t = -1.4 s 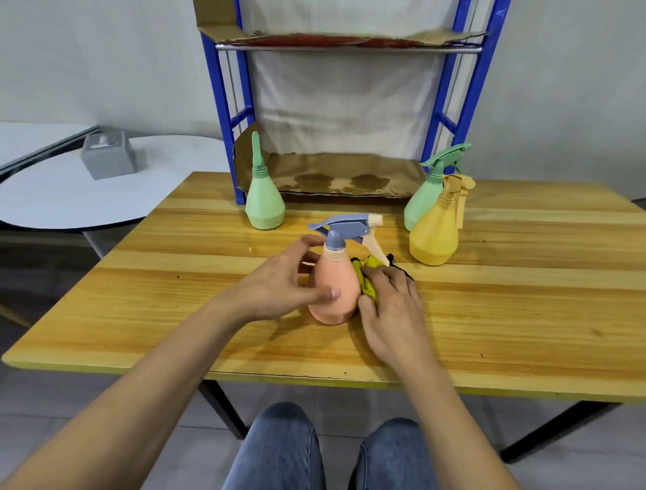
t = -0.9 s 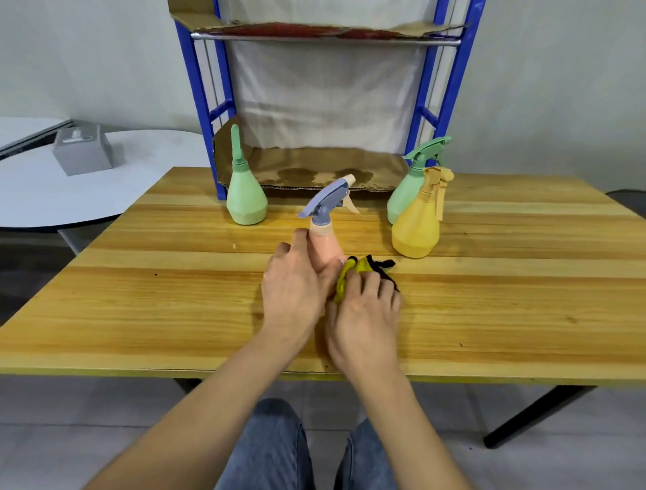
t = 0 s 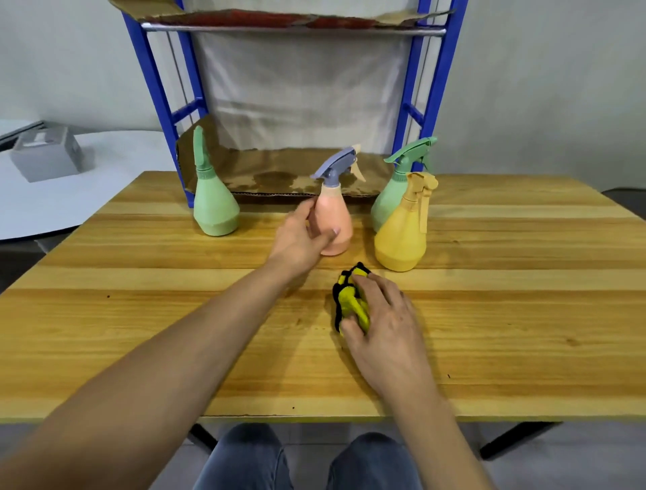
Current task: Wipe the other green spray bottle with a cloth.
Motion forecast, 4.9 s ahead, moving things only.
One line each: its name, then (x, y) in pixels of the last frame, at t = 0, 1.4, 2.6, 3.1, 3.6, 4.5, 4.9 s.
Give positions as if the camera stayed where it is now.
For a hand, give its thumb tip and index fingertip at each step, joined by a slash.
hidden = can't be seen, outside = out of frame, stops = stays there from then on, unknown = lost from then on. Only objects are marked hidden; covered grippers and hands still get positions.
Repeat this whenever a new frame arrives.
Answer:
pink spray bottle: (332, 212) (254, 170) stops
green spray bottle: (213, 196) (232, 209) (272, 289) (277, 290) (273, 290) (276, 295) (281, 283)
yellow cloth with black trim: (352, 297) (325, 284) (303, 244) (327, 255) (321, 266) (228, 256) (223, 206)
left hand: (337, 232)/(317, 203) (231, 203)/(218, 185) (278, 292)/(271, 259) (283, 297)/(273, 257) (276, 295)/(270, 258) (283, 299)/(273, 270) (286, 297)/(270, 254)
right hand: (347, 318)/(355, 275) (321, 304)/(337, 275) (277, 243)/(286, 224) (303, 262)/(309, 238) (306, 264)/(307, 247) (235, 263)/(213, 234) (200, 198)/(220, 194)

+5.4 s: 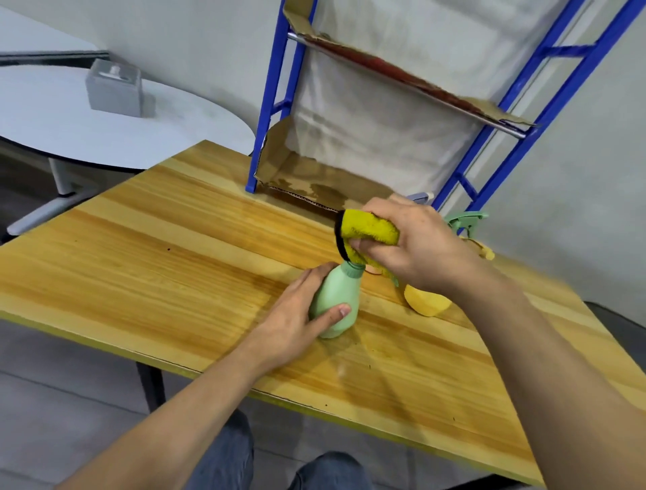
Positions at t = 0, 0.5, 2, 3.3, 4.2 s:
green spray bottle: (339, 293) (343, 291) (344, 288) (354, 285) (347, 292)
yellow cloth with black trim: (365, 235) (400, 255) (367, 293) (372, 314) (372, 288)
left hand: (347, 307)/(337, 264) (352, 309)/(339, 265) (349, 282)/(354, 257) (369, 278)/(356, 251) (360, 283)/(367, 260)
right hand: (353, 240)/(355, 227) (395, 249)/(395, 235) (360, 310)/(372, 278) (370, 331)/(382, 301) (362, 305)/(374, 273)

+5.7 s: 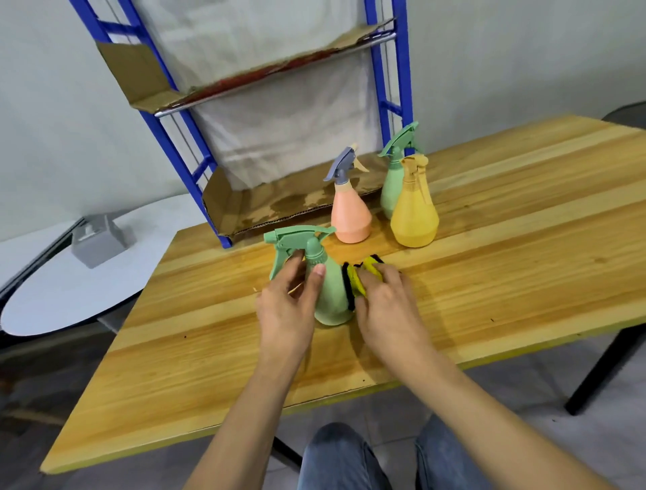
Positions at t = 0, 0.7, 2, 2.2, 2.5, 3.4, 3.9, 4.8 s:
green spray bottle: (325, 281) (325, 282) (328, 279) (326, 279) (326, 278) (321, 262) (319, 282) (324, 267)
yellow cloth with black trim: (362, 278) (362, 281) (363, 278) (357, 272) (366, 263) (358, 276) (358, 282) (366, 279)
left hand: (321, 266)/(304, 247) (318, 264)/(303, 250) (324, 284)/(316, 257) (323, 283)/(316, 257) (319, 281)/(307, 263) (342, 280)/(301, 258) (318, 306)/(298, 287) (345, 283)/(306, 279)
right hand: (355, 294)/(358, 262) (359, 303)/(359, 270) (352, 296)/(357, 255) (354, 299)/(351, 260) (366, 288)/(368, 238) (357, 308)/(360, 265) (363, 306)/(358, 266) (361, 308)/(366, 270)

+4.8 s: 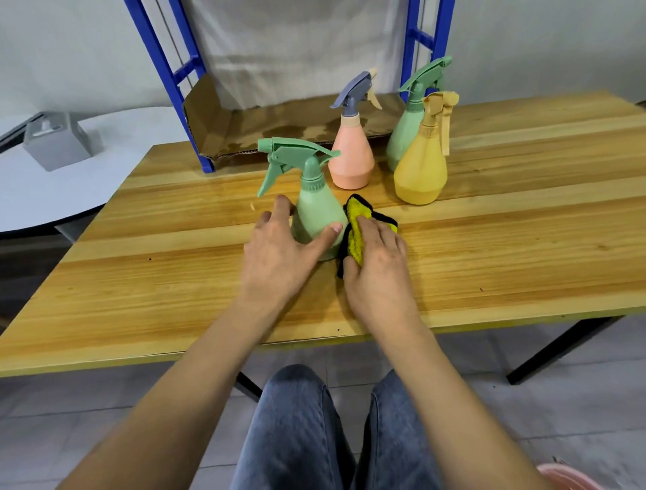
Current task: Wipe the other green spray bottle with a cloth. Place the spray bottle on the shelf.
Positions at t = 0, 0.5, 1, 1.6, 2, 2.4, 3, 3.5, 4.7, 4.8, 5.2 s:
green spray bottle: (318, 207) (325, 224) (322, 204) (315, 187) (308, 170) stops
yellow cloth with black trim: (360, 228) (359, 226) (363, 231) (363, 230) (362, 234) (338, 258) (324, 251) (146, 256) (111, 305) stops
left hand: (338, 229)/(294, 218) (332, 255)/(316, 211) (349, 229)/(299, 203) (338, 219)/(297, 187) (325, 212)/(282, 175) (285, 252)/(285, 263) (287, 238)/(264, 240) (81, 243)/(57, 220) (27, 292)/(29, 273) (47, 314)/(61, 286) (56, 323)/(65, 288)
right hand: (349, 258)/(363, 219) (360, 248)/(359, 211) (357, 254)/(364, 212) (354, 253)/(362, 209) (347, 253)/(372, 214) (365, 230)/(367, 236) (319, 238)/(346, 230) (102, 223)/(169, 183) (88, 291)/(94, 261) (81, 320)/(93, 285) (77, 339)/(88, 290)

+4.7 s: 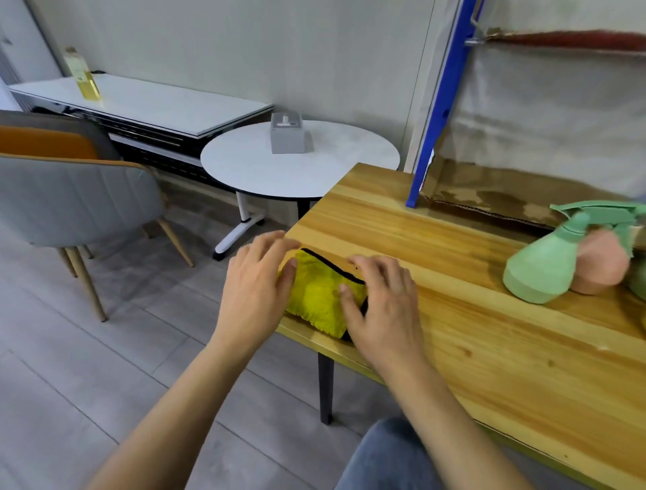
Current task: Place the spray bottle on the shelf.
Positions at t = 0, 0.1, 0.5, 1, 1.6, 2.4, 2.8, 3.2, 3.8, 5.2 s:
green spray bottle: (550, 260) (550, 260) (550, 260) (550, 260) (554, 261) (547, 279) (547, 282) (559, 252) outside outside
yellow spray bottle: (643, 321) (643, 321) (643, 321) (643, 321) outside (614, 308) (604, 293) outside outside outside
yellow cloth with black trim: (320, 293) (320, 291) (318, 288) (301, 297) stops
left hand: (296, 262)/(297, 246) (305, 287)/(310, 266) (303, 295)/(311, 268) (426, 324)/(425, 298) (570, 265)/(540, 213) (584, 304)/(541, 250) (588, 321)/(540, 256) (604, 291)/(552, 226) outside outside
right hand: (341, 285)/(350, 261) (326, 305)/(333, 277) (316, 318)/(327, 279) (463, 316)/(465, 288) outside outside (631, 303)/outside outside outside outside

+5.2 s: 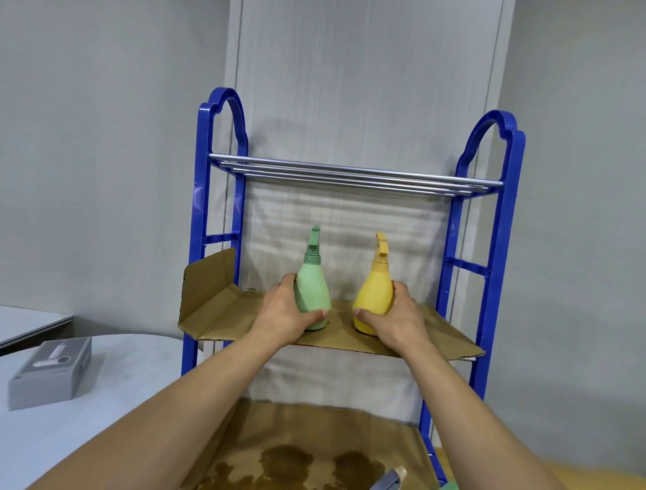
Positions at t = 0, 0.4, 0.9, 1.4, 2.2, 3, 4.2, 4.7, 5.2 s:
pink spray bottle: (389, 480) (389, 480) (389, 480) (389, 480) outside outside (292, 429) stops
green spray bottle: (450, 486) (450, 486) (450, 486) (450, 486) outside outside (362, 431) stops
left hand: (326, 312)/(296, 275) (325, 312)/(298, 274) (326, 311)/(294, 265) (334, 437)/(331, 398) outside outside (301, 467)/(278, 418) (300, 465)/(277, 416) (299, 467)/(274, 411)
right hand: (355, 310)/(390, 282) (355, 310)/(390, 283) (359, 303)/(400, 279) (421, 421)/(431, 397) outside outside (342, 461)/(375, 422) (342, 463)/(374, 423) (342, 460)/(375, 418)

